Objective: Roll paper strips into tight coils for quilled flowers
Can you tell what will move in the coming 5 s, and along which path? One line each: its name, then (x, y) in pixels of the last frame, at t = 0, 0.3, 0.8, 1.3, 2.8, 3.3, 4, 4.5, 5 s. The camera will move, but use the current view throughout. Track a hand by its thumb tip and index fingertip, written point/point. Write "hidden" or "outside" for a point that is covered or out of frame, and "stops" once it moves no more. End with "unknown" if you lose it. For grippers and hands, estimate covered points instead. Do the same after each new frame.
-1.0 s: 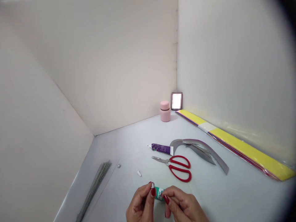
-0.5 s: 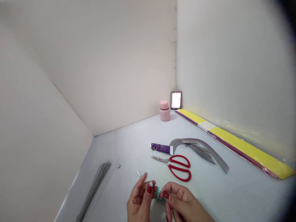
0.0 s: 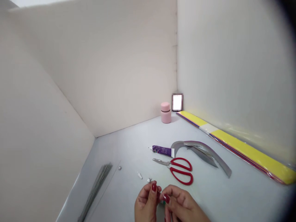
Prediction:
thin wire stem with silver bud: (160, 193) (160, 196) (160, 196) (154, 192) (147, 192) (129, 188) (118, 180) (105, 177) (101, 171)
left hand: (156, 185)/(155, 184) (157, 185)/(155, 186) (156, 187)/(153, 188) (154, 185)/(153, 187) (143, 184)/(140, 176) (126, 169)/(126, 170) (136, 177)/(138, 177) (113, 172)/(116, 171) (106, 171)/(109, 170)
right hand: (162, 194)/(162, 203) (161, 196)/(160, 203) (161, 196)/(158, 205) (157, 193)/(156, 201) (158, 195)/(153, 198) (154, 206)/(152, 211) unknown

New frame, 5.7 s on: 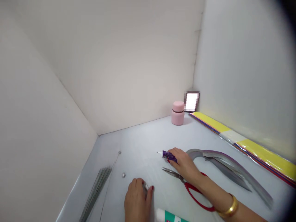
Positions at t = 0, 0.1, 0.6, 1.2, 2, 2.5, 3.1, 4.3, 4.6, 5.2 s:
purple glue tube: (172, 157) (171, 158) (170, 189) (170, 191) (167, 193) (166, 197) (166, 194) (166, 197) (166, 197) (165, 200)
small white tube cap: (146, 186) (146, 184) (145, 190) (147, 191) hidden hidden (148, 192) (147, 195) (148, 195) (149, 197)
left hand: (148, 186)/(147, 187) (147, 184)/(149, 187) (144, 186)/(145, 189) (146, 188)/(147, 195) (149, 191)/(150, 200) (151, 190)/(150, 200) (147, 188)/(148, 198) (151, 193)/(151, 196) (151, 194)/(152, 197) (152, 197)/(152, 200)
right hand: (172, 160)/(167, 157) (171, 162)/(166, 159) (167, 193)/(163, 190) (171, 193)/(163, 192) (173, 189)/(163, 189) (170, 190)/(164, 194) (170, 193)/(164, 195) (170, 193)/(164, 196) (169, 192)/(163, 196) (169, 197)/(163, 201)

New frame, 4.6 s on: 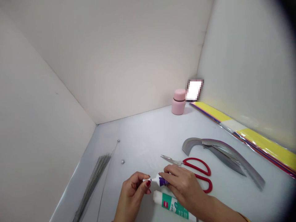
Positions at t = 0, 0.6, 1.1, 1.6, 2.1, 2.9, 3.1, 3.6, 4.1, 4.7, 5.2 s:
purple glue tube: (164, 181) (163, 184) (160, 189) (153, 180) (152, 174) (156, 174) (158, 174) (148, 170) (141, 152) (138, 141) (138, 141)
small white tube cap: (146, 180) (147, 182) (142, 175) (138, 153) (150, 144) (149, 144) (153, 144) (140, 143) (131, 132) (130, 130) (130, 130)
small silver paper coil: (123, 162) (123, 162) (123, 162) (123, 162) (123, 162) (123, 162) (123, 162) (123, 162) (123, 162) (123, 162) (119, 157)
green and white glue stick: (174, 206) (174, 206) (174, 206) (174, 206) (174, 206) (174, 206) (174, 206) (174, 206) (174, 206) (174, 206) (166, 203)
left hand: (149, 179)/(150, 182) (150, 182)/(150, 185) (141, 172)/(144, 176) (141, 179)/(144, 174) (152, 193)/(158, 187) (160, 191)/(164, 190) (162, 192)/(166, 192) (153, 186)/(158, 191) (144, 180)/(151, 181) (108, 173)/(111, 169) (116, 158)/(119, 159)
right hand: (167, 178)/(161, 180) (167, 182)/(160, 185) (158, 190)/(156, 187) (149, 174)/(147, 176) (141, 191)/(145, 199) (149, 173)/(149, 176) (153, 167)/(153, 174) (149, 187)/(147, 196) (142, 155)/(144, 166) (146, 155)/(143, 157) (167, 219)/(162, 210)

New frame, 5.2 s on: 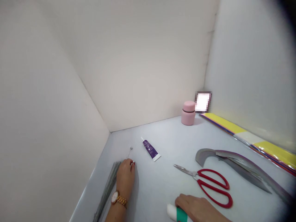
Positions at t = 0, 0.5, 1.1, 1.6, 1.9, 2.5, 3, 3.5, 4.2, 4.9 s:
small silver paper coil: (134, 163) (172, 188) (181, 185) (174, 182) (174, 182) (168, 181) (171, 183) (173, 183) (176, 186) (180, 189)
red-handled scissors: (203, 180) (203, 180) (203, 180) (203, 180) (200, 179) (194, 198) (193, 201) (194, 199) (199, 177) (203, 175)
green and white glue stick: (184, 215) (191, 221) stops
left hand: (132, 163)/(135, 165) (167, 192)/(171, 189) (184, 190)/(179, 187) (178, 186)/(173, 184) (176, 186)/(172, 183) (169, 185)/(166, 184) (171, 187)/(170, 185) (174, 187)/(174, 192) (177, 190)/(174, 187) (179, 198)/(180, 194)
right hand: outside/(181, 219) (173, 185)/(173, 190) (182, 186)/(182, 190) (194, 178)/(190, 174) (229, 199)/(203, 175) (202, 212)/(183, 187) (201, 213)/(182, 189) (198, 211)/(184, 194) (203, 182)/(196, 181) (182, 192)/(178, 194)

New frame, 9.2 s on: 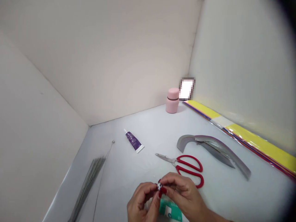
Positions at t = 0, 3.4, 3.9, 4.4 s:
right hand: (162, 187)/(159, 186) (167, 189)/(160, 192) (164, 192)/(161, 196) (164, 185)/(160, 187)

